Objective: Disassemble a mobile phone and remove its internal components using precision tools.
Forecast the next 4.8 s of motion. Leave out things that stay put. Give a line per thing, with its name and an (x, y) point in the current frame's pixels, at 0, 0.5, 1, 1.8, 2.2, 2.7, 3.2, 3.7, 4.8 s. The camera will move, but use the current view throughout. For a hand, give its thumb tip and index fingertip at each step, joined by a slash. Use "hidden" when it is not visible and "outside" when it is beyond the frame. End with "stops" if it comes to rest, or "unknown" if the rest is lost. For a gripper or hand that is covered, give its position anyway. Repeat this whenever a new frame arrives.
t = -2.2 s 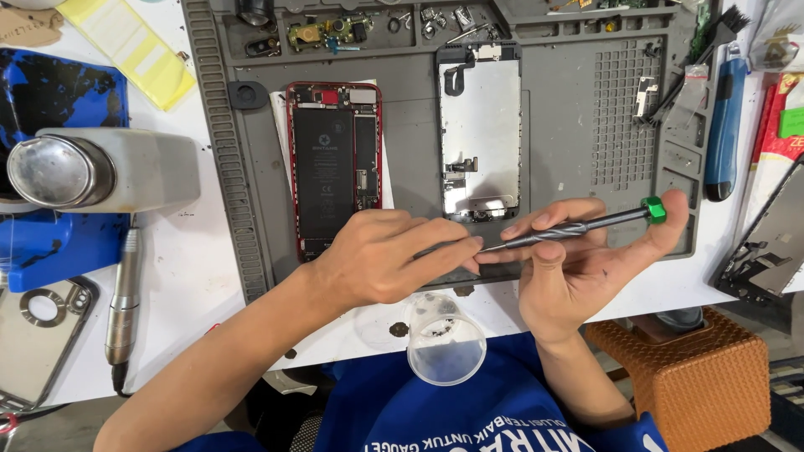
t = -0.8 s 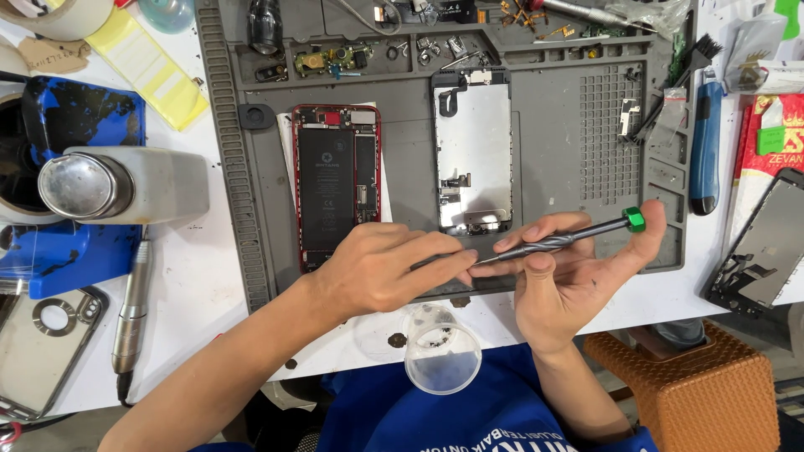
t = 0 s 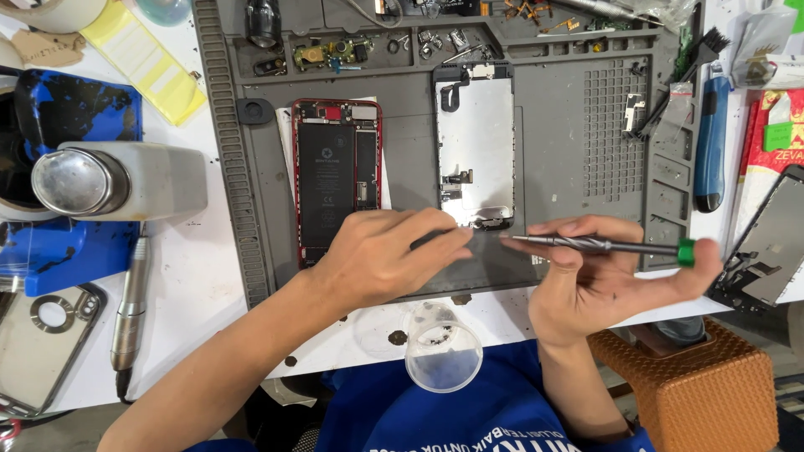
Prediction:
black screwdriver with green cap: (603, 246) (563, 238) (563, 229) (528, 242) (520, 234) (531, 242) (652, 235) (722, 216) (609, 253)
left hand: (474, 244)/(458, 239) (462, 234)/(462, 227) (444, 227)/(457, 228) (440, 232)/(459, 225) (437, 230)/(453, 229) (434, 229)/(456, 229) (436, 230)/(460, 235) (482, 258)/(490, 268) (462, 235)/(473, 241)
right hand: (569, 235)/(697, 247) (546, 228)/(626, 234) (541, 224)/(623, 222) (533, 246)/(560, 247) (525, 267)/(544, 235) (522, 249)/(554, 248) (640, 232)/(763, 255) (721, 217)/outside (557, 239)/(717, 229)

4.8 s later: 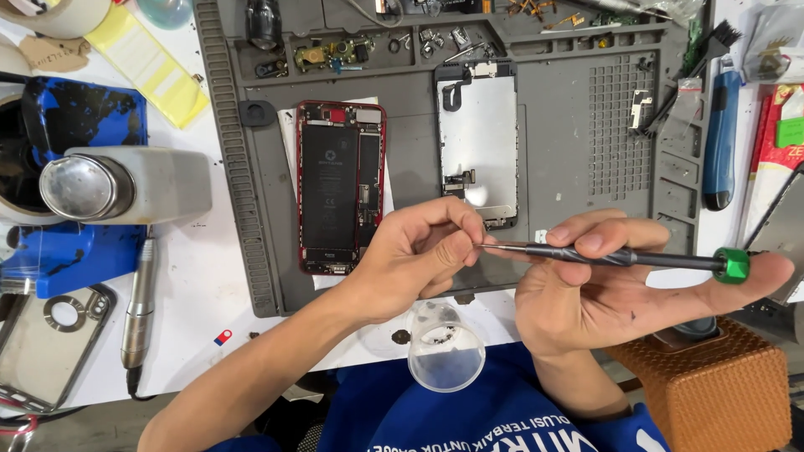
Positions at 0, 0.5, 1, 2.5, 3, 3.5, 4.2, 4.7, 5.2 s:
black screwdriver with green cap: (618, 256) (608, 242) (598, 227) (556, 234) (541, 226) (516, 241) (520, 236) (751, 220) (727, 227)
left hand: (469, 239)/(479, 244) (468, 236)/(478, 239) (471, 236)/(478, 243) (443, 199)/(452, 195) (411, 220)/(438, 212) (407, 222)/(439, 207) (432, 214)/(433, 218) (493, 260)/(500, 257) (493, 258)/(504, 272)
right hand: (565, 242)/(731, 233) (564, 229)/(725, 218) (575, 228)/(733, 222) (546, 222)/(615, 235) (539, 219)/(585, 220) (538, 225)/(537, 251) (492, 239)/(533, 231) (765, 217)/outside (726, 220)/outside

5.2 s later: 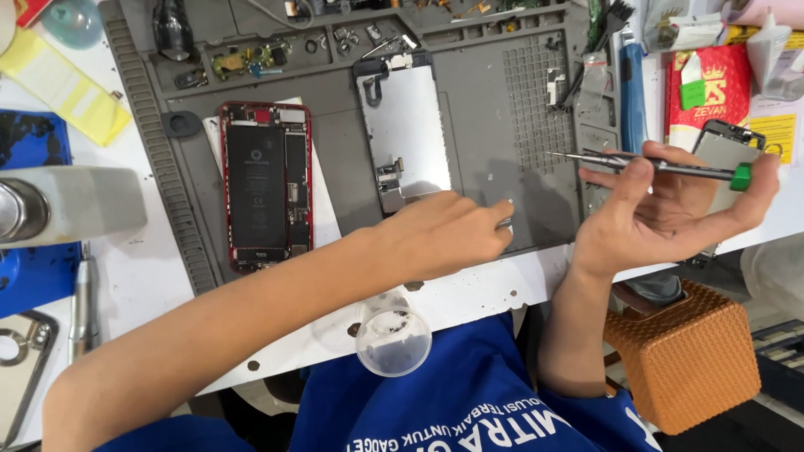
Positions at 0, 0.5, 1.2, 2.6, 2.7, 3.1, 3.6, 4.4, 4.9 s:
black screwdriver with green cap: (653, 166) (597, 163) (572, 237) (564, 223) (565, 222) (570, 222) (601, 210) (541, 211) (510, 211)
left hand: (455, 229)/(466, 241) (386, 199)/(374, 216) (425, 224)/(432, 217) (434, 234)/(429, 230) (433, 234)/(429, 231) (433, 241)/(427, 234) (419, 237)/(417, 193) (392, 221)/(414, 230) (397, 236)/(446, 226)
right hand: (652, 160)/(768, 172) (570, 166)/(651, 147) (517, 202)/(633, 215) (534, 218)/(659, 219) (539, 217)/(660, 218) (555, 211)/(683, 219) (558, 200)/(677, 203) (586, 212)/(503, 216) (499, 243)/(531, 214)

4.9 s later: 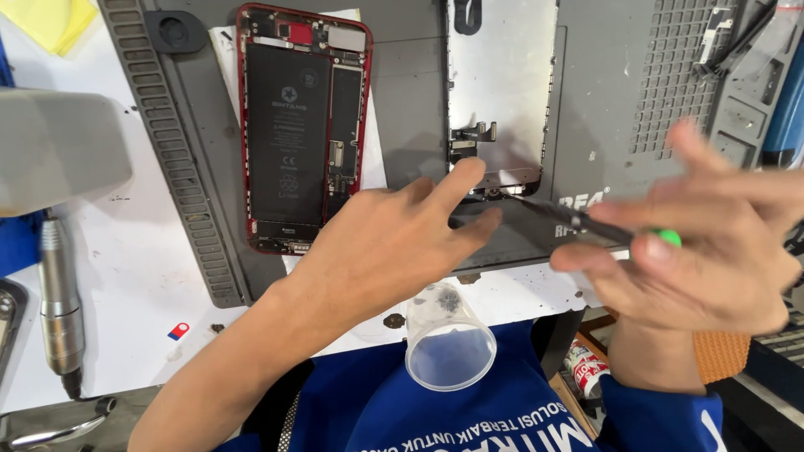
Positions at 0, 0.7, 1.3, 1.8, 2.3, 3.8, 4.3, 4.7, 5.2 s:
black screwdriver with green cap: (593, 226) (568, 238) outside (794, 286) (700, 327) (756, 221) (724, 191) (697, 164) (727, 176)
left hand: (420, 216)/(484, 213) (447, 207)/(493, 204) (512, 223)/(527, 237) (583, 245)/(578, 261) (509, 256)/(506, 272) (420, 181)/(427, 185) (409, 160)/(418, 175) (427, 174)/(430, 178) (438, 165)/(444, 191)
right hand: (562, 257)/(638, 247) (555, 251)/(587, 290) (793, 194)/outside (764, 275)/outside (758, 351)/(663, 294) outside/(798, 224) (717, 196)/outside (632, 143)/outside (676, 147)/outside

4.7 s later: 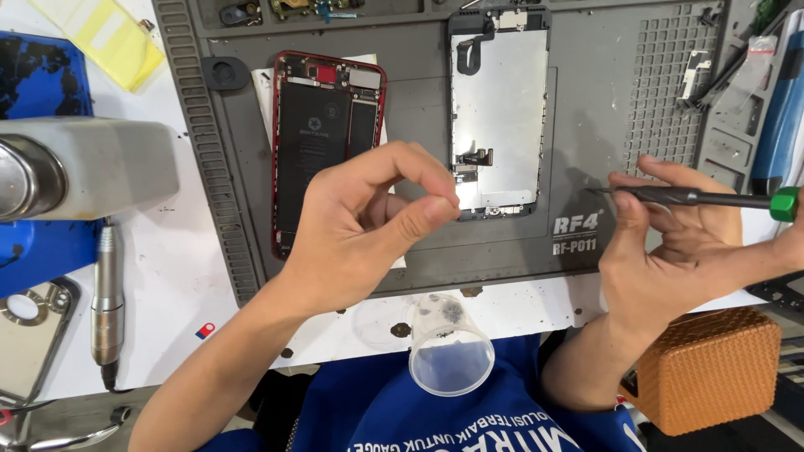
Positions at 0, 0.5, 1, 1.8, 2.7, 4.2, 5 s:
black screwdriver with green cap: (697, 197) (721, 210) outside outside hidden hidden hidden
silver screwdriver with red cap: hidden hidden outside outside (789, 38) (683, 231) (635, 224)
left hand: (445, 201)/(447, 205) (454, 194)/(460, 217) (473, 210)/(470, 225) (466, 210)/(466, 223) (467, 191)/(475, 214) (486, 211)/(514, 194) (489, 217)/(500, 201)
right hand: (638, 175)/(800, 202) (676, 182)/outside outside outside (766, 42)/outside (636, 229)/(749, 229) (621, 205)/(733, 236)

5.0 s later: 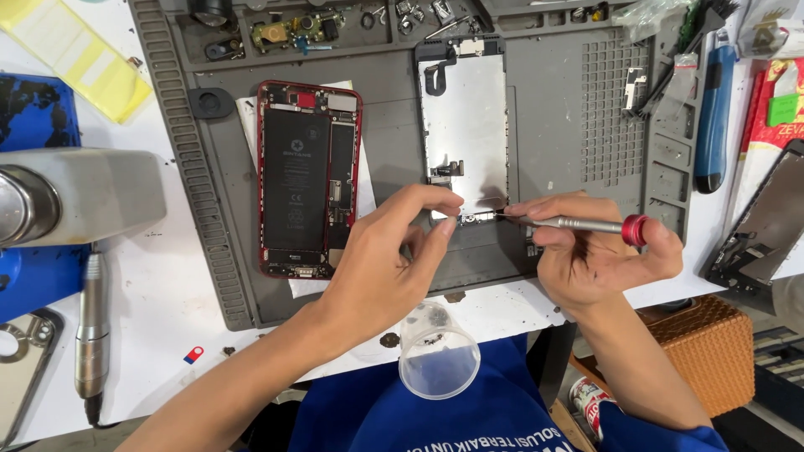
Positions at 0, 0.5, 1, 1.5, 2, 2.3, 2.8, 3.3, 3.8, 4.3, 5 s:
silver screwdriver with red cap: (575, 223) (549, 244) (564, 238) (558, 231) (561, 223) (588, 201) (612, 398) (510, 389) (507, 368) (529, 366) (524, 357)
left hand: (448, 226)/(457, 211) (447, 228)/(455, 210) (441, 217)/(452, 201) (442, 211)/(453, 195) (443, 212)/(453, 197) (445, 219)/(455, 199) (397, 385)/(420, 303) (425, 356)/(433, 299) (440, 347)/(433, 295) (432, 361)/(437, 294) (439, 355)/(435, 294)
right hand: (566, 208)/(648, 226) (558, 242)/(607, 260) (601, 262)/(588, 238) (554, 253)/(578, 238) (577, 229)/(545, 216) (555, 198)/(596, 193) (668, 425)/(643, 395) (497, 413)/(511, 387) (498, 390)/(533, 391) (529, 387)/(550, 353) (510, 369)/(527, 345)

